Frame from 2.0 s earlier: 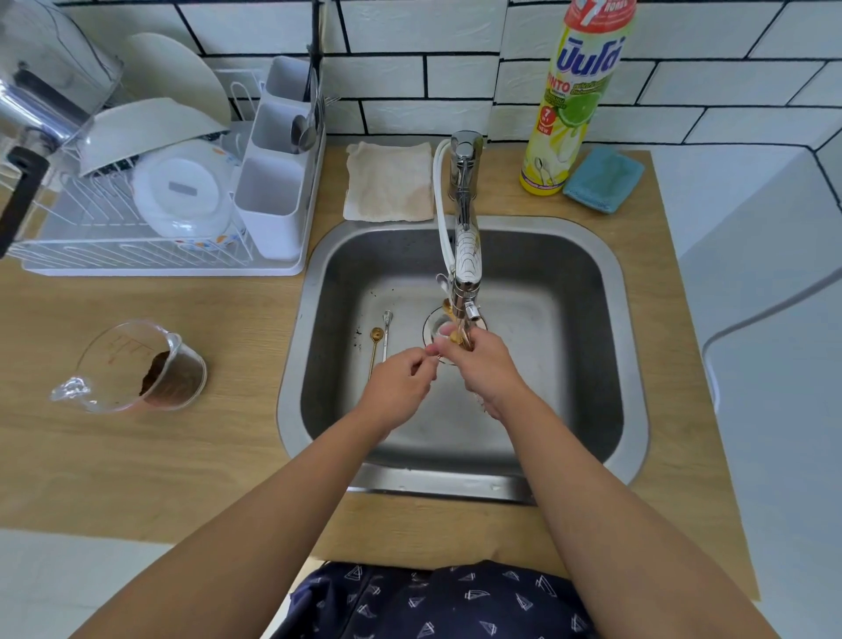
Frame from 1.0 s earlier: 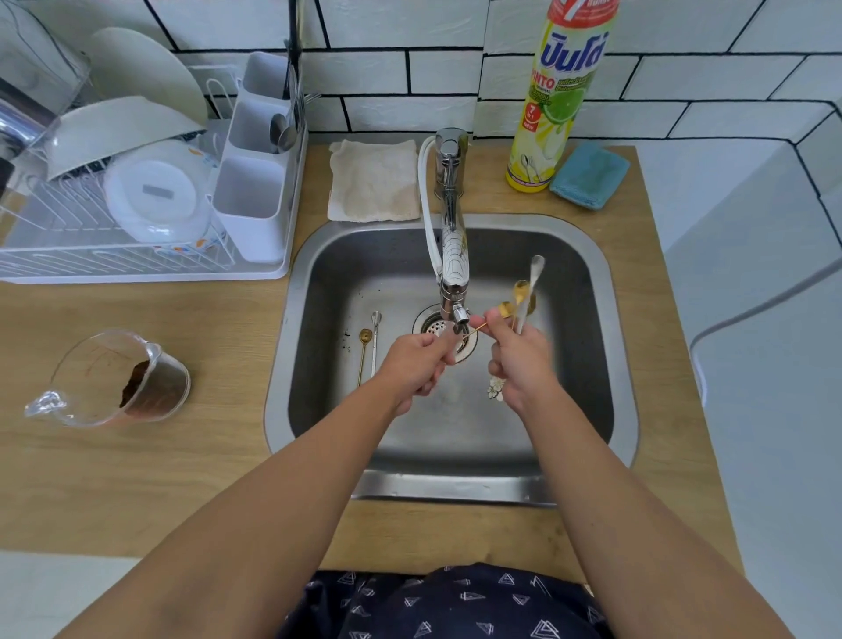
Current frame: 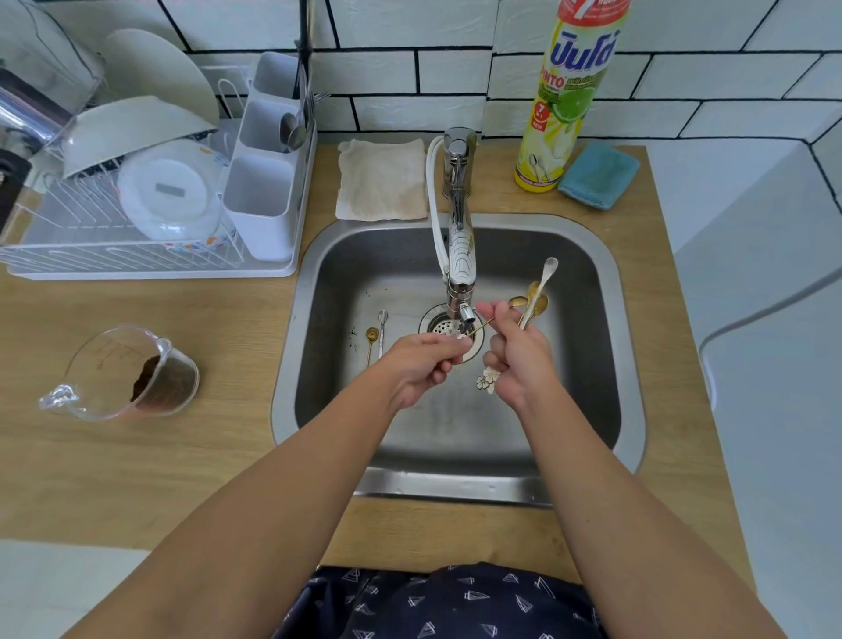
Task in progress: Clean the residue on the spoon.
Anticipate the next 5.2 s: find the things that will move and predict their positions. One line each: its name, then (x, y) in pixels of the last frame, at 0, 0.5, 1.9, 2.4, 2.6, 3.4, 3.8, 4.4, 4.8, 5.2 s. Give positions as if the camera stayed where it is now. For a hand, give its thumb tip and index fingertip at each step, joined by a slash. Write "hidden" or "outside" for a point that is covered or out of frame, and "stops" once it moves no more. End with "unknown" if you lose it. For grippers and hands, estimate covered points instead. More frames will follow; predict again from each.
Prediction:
bunch of small gold and silver spoons: (521, 321) (519, 320) (496, 332) (476, 351) (502, 330) (491, 333) (479, 347) (477, 343) (482, 344) (483, 337)
small gold spoon: (483, 324) (477, 323) (459, 340) (443, 350) (448, 353) (443, 358) (435, 356) (434, 360) (439, 361) (436, 354)
left hand: (471, 347)/(464, 351) (462, 329)/(452, 340) (441, 366)/(442, 368) (438, 354)/(441, 362) (433, 370)/(437, 376) (431, 359)/(442, 379) (433, 354)/(436, 385) (429, 360)/(435, 388) (433, 362)/(437, 390) (435, 345)/(432, 376)
right hand: (497, 308)/(488, 312) (491, 307)/(481, 313) (457, 328)/(457, 330) (437, 342)/(438, 345) (458, 326)/(464, 328) (453, 328)/(457, 327) (436, 342)/(436, 348) (433, 341)/(454, 334) (443, 339)/(458, 341) (456, 325)/(448, 337)

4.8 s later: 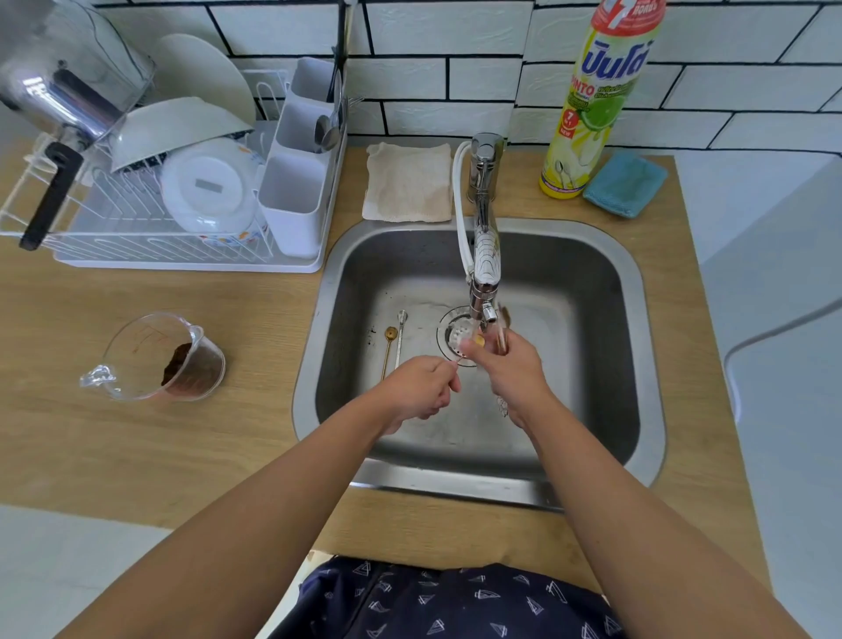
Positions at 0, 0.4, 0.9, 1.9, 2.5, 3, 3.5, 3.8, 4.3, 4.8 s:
bunch of small gold and silver spoons: (501, 347) (503, 339) (496, 344) (499, 343) (517, 327) (530, 315) (528, 323) (526, 322) (538, 331) (533, 339)
small gold spoon: (458, 361) (456, 354) (455, 354) (455, 358) (469, 359) (495, 318) (500, 313) (500, 329) hidden hidden
left hand: (452, 362)/(455, 390) (455, 345)/(451, 375) (452, 356)/(452, 375) (452, 360)/(454, 374) (453, 365)/(462, 379) (477, 324)/(478, 340) (485, 323)/(477, 355) (480, 358)/(492, 373) (393, 371)/(390, 365) (393, 360)/(390, 362)
right hand: (463, 339)/(477, 343) (476, 326)/(468, 338) (471, 331)/(461, 343) (466, 332)/(464, 339) (501, 309)/(484, 328) (501, 302)/(495, 311) (494, 307)/(488, 312) (503, 308)/(493, 318) (526, 316)/(521, 322) (521, 316)/(512, 322)

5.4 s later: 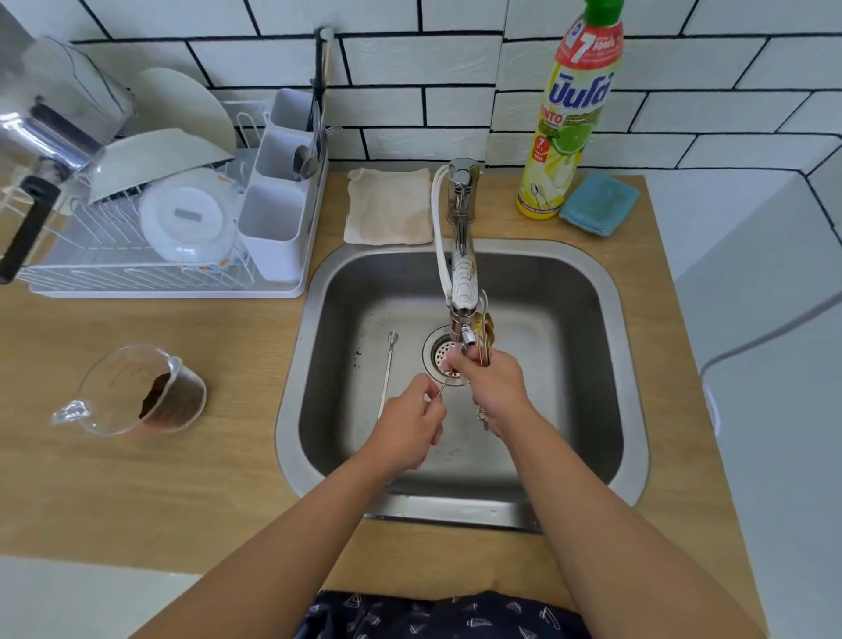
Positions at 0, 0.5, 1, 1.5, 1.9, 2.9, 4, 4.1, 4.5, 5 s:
bunch of small gold and silver spoons: (484, 356) (482, 356) (480, 360) (484, 359) (485, 357) (482, 359) (527, 357) (533, 357) (543, 352) (527, 355)
small gold spoon: (438, 386) (436, 382) (436, 377) (433, 396) (436, 386) (437, 383) (481, 348) (486, 344) (499, 341) (481, 344)
left hand: (437, 399)/(439, 405) (437, 392)/(438, 399) (437, 385)/(442, 393) (436, 388)/(446, 407) (433, 389)/(440, 405) (438, 384)/(443, 403) (460, 349)/(458, 361) (455, 349)/(465, 349) (459, 349)/(470, 345) (454, 350)/(448, 376)
right hand: (448, 355)/(450, 361) (460, 346)/(448, 352) (452, 354)/(446, 352) (458, 346)/(452, 362) (460, 346)/(448, 355) (457, 345)/(445, 358) (500, 336)/(489, 343) (509, 334)/(503, 340) (517, 331)/(512, 337) (497, 329)/(491, 341)

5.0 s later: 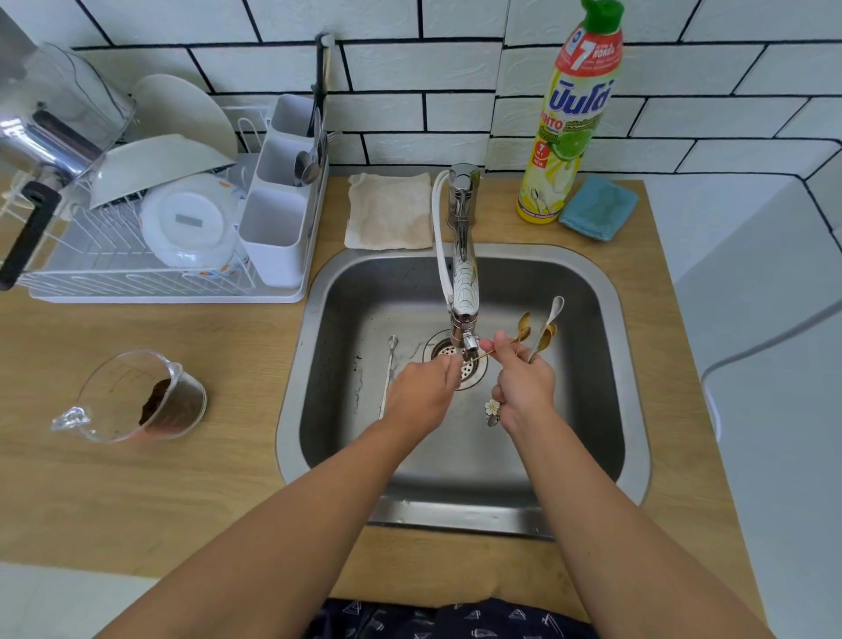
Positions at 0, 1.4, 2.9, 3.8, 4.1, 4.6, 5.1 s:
bunch of small gold and silver spoons: (528, 360) (526, 355) (488, 372) (506, 363) (487, 370) (510, 355) (497, 368)
small gold spoon: (483, 349) (481, 348) (438, 380) (454, 374) (447, 383) (456, 374) (447, 384)
left hand: (455, 355)/(449, 381) (465, 362)/(453, 371) (432, 378)/(434, 400) (432, 397)/(437, 400) (438, 396)/(446, 403) (439, 399)/(443, 405) (435, 390)/(444, 401)
right hand: (498, 334)/(492, 346) (499, 333)/(490, 344) (447, 362)/(446, 371) (465, 353)/(466, 354) (444, 370)/(446, 371) (467, 350)/(476, 356) (453, 360)/(455, 366)

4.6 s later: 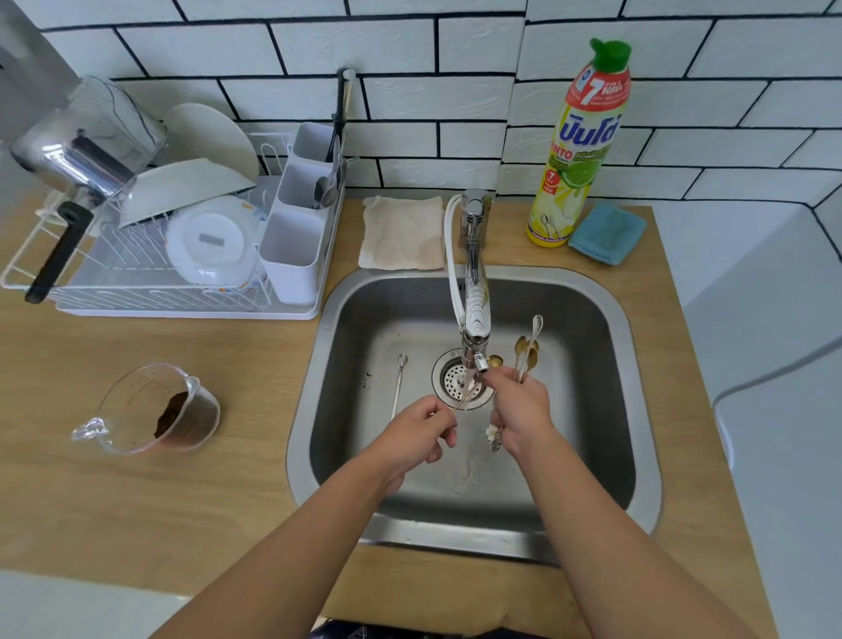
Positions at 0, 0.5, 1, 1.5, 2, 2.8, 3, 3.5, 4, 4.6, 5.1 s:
bunch of small gold and silver spoons: (520, 377) (506, 389) (494, 387) (488, 388) (487, 388) (519, 374) (518, 371) (520, 390) (517, 406) (525, 406) (496, 393)
small gold spoon: (466, 394) (456, 403) (445, 414) (442, 409) (436, 405) (493, 366) (501, 356) hidden hidden hidden hidden
slim silver spoon: (397, 390) (397, 390) (397, 390) (397, 390) (397, 390) (397, 390) (397, 390) (397, 390) (406, 391) (429, 425) (447, 424)
left hand: (448, 419)/(453, 425) (444, 410)/(453, 421) (430, 428)/(428, 448) (429, 419)/(427, 445) (429, 413)/(411, 435) (467, 377)/(467, 382) (463, 398)/(463, 391) (404, 413)/(394, 408) (393, 419)/(386, 407) (432, 412)/(431, 416) (447, 419)/(451, 431)
right hand: (476, 370)/(485, 377) (463, 380)/(464, 386) (464, 377)/(464, 384) (466, 379)/(455, 385) (454, 377)/(454, 379) (492, 358)/(485, 360) (491, 356)/(487, 360) (501, 378)/(488, 382) (500, 389)/(492, 378) (491, 385)/(496, 384) (469, 375)/(466, 387)

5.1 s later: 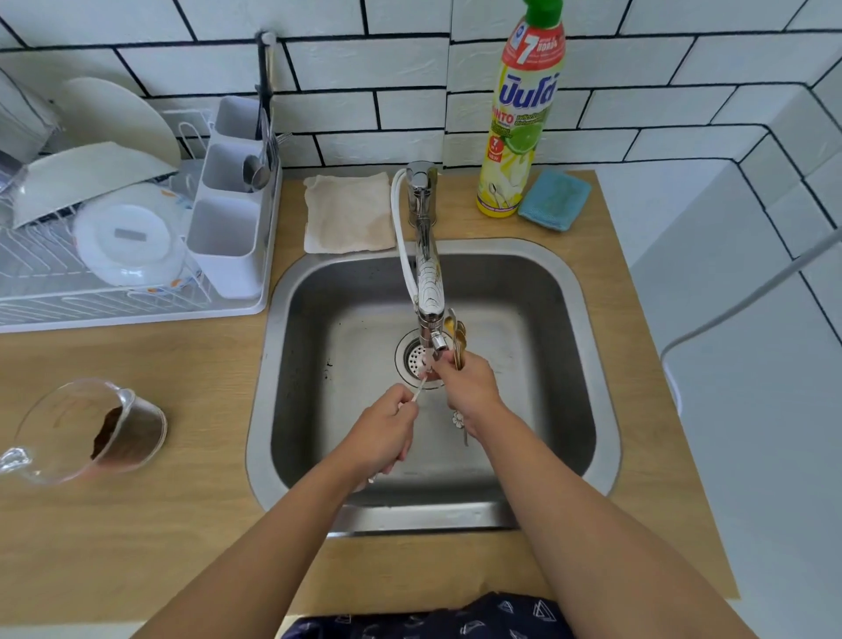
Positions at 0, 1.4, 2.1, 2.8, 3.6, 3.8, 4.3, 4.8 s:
bunch of small gold and silver spoons: (459, 369) (453, 378) (456, 374) (446, 379) (510, 350) (519, 353) (497, 352) (513, 350)
slim silver spoon: (408, 407) (399, 402) (400, 391) (394, 399) (455, 351) (461, 359) (450, 351) (455, 352)
left hand: (412, 400)/(418, 412) (408, 400)/(415, 397) (396, 394)/(407, 411) (398, 390)/(405, 419) (446, 348)/(426, 393) (432, 382)/(443, 396) (434, 358)/(427, 391) (434, 369)/(440, 386)
right hand: (431, 354)/(429, 366) (413, 369)/(418, 353) (430, 354)/(425, 363) (413, 361)/(417, 366) (485, 328)/(470, 338) (499, 330)/(485, 337) (468, 329)/(467, 339) (488, 321)/(485, 336)

